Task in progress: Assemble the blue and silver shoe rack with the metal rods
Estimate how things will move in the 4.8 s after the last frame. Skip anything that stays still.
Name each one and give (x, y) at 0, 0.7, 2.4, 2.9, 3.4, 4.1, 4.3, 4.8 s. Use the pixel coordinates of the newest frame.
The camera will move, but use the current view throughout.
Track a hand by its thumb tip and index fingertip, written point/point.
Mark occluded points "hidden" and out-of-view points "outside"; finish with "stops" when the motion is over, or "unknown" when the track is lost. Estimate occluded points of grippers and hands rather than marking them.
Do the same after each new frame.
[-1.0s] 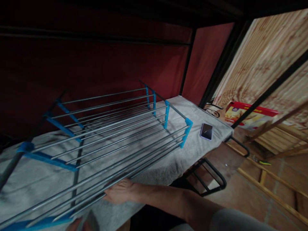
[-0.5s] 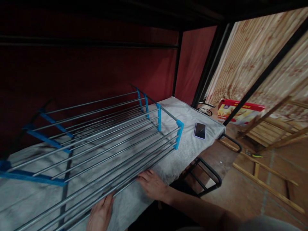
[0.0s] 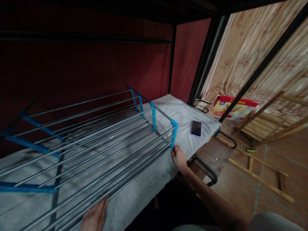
blue and silver shoe rack: (100, 142) (100, 143) (106, 143) (103, 142) (106, 134) (109, 134) stops
right hand: (174, 151)/(172, 147) (172, 150)/(172, 149) (169, 151)/(172, 150) (172, 152)/(171, 149) (157, 132)/(156, 130) (155, 134)/(153, 129) stops

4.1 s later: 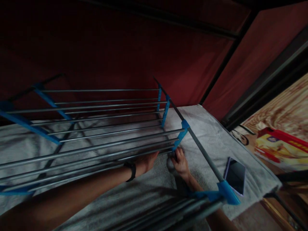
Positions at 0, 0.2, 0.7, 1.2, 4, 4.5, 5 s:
blue and silver shoe rack: (117, 141) (117, 141) (118, 142) (118, 142) hidden (110, 151) (102, 152)

